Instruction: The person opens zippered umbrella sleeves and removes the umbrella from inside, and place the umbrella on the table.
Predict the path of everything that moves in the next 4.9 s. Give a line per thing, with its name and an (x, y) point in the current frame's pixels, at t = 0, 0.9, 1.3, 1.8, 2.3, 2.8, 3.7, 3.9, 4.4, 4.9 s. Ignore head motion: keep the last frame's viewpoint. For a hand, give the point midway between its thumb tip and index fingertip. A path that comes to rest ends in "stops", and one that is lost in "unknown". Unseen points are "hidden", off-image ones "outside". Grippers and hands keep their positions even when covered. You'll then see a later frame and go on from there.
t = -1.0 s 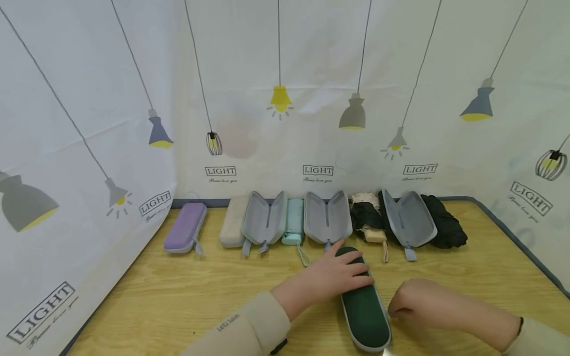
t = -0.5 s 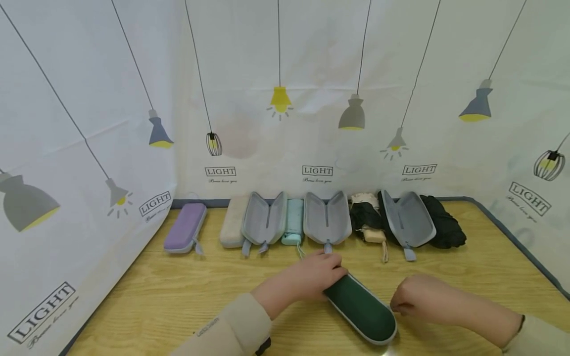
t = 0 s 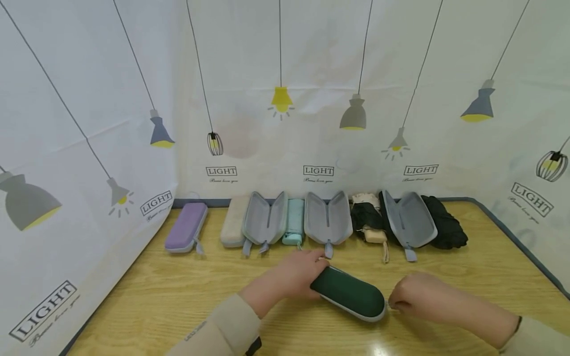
dark green zippered umbrella case: (346, 292) (338, 293) (328, 284) (320, 280) (314, 285) (315, 284) (320, 284) (323, 285) (330, 286) (330, 287)
left hand: (324, 275) (309, 284) (300, 279) (291, 280) (293, 286) (301, 291) (310, 295) (315, 298) (325, 299) (331, 301)
right hand: (392, 305) (385, 289) (375, 286) (360, 297) (355, 295) (345, 288) (337, 289) (339, 292) (344, 297) (346, 297)

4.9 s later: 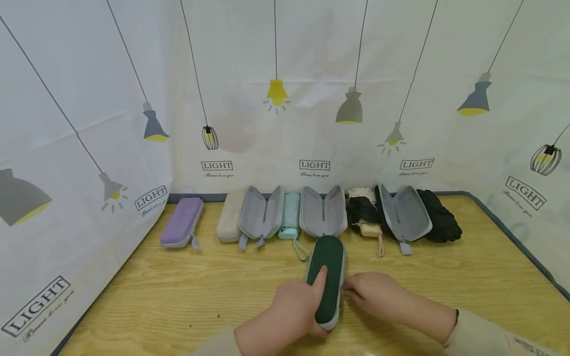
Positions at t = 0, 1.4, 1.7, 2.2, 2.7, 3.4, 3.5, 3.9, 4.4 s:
dark green zippered umbrella case: (326, 281) (328, 280) (336, 281) (341, 281) (344, 281) (348, 280) stops
left hand: (327, 295) (314, 270) (323, 270) (324, 267) (324, 268) stops
right hand: (342, 290) (324, 279) (329, 272) (337, 269) (343, 268) (344, 287) (341, 285) (332, 274) (334, 270)

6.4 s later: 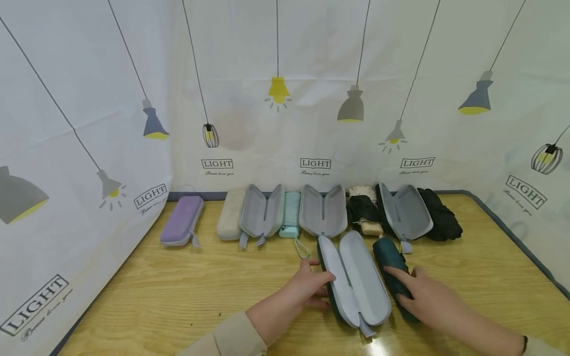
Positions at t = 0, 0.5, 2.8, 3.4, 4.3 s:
dark green zippered umbrella case: (354, 280) (363, 283) hidden hidden (477, 284)
dark green folded umbrella: (397, 278) (398, 277) hidden hidden (517, 274)

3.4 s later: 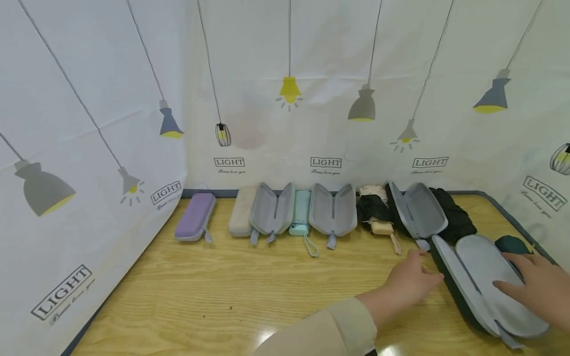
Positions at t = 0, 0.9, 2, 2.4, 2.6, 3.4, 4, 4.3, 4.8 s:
beige zippered umbrella case: (243, 211) (243, 211) (243, 212) (243, 211) (243, 213) (239, 227) (237, 236) stops
left hand: (427, 259) (359, 233) (251, 218) (256, 218) (256, 219) (249, 236) (244, 247) (236, 239) (241, 237)

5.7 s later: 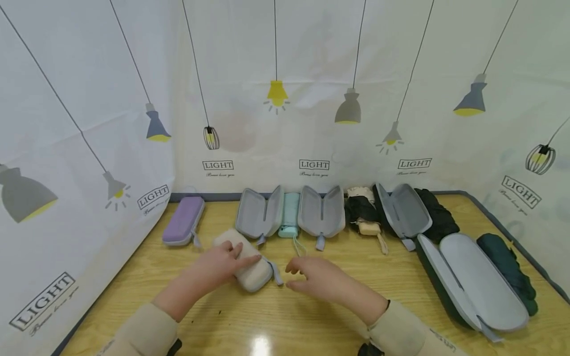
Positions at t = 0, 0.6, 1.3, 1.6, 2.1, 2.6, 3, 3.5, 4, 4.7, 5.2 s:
beige zippered umbrella case: (243, 260) (258, 266) (279, 270) (280, 270) (282, 271) (296, 275) (303, 273) (306, 273) (309, 275) (309, 277) (313, 279)
left hand: (251, 261) (269, 264) (290, 273) (283, 273) (271, 260) (280, 264) (286, 265) (289, 268) (290, 271) (284, 280) (291, 285)
right hand: (287, 274) (292, 293) (315, 270) (315, 271) (320, 269) (330, 264) (343, 268) (348, 284) (342, 290) (335, 284) (332, 286)

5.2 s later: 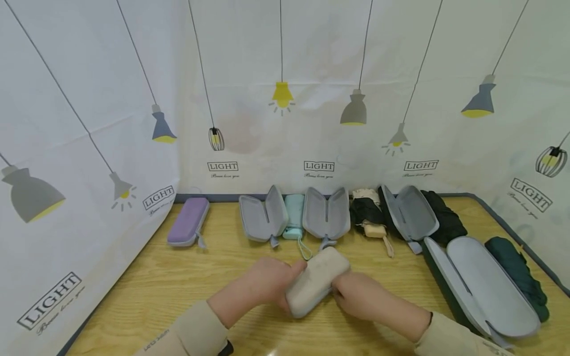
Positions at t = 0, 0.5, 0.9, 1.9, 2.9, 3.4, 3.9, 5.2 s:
beige zippered umbrella case: (318, 281) (325, 281) (329, 281) (334, 294) (333, 290) (332, 285) (330, 282) (322, 281)
left hand: (295, 287) (305, 290) (324, 297) (326, 272) (311, 273) (311, 273) (309, 272) (307, 283)
right hand: (337, 288) (332, 306) (338, 309) (367, 297) (373, 295) (374, 292) (371, 291) (346, 289)

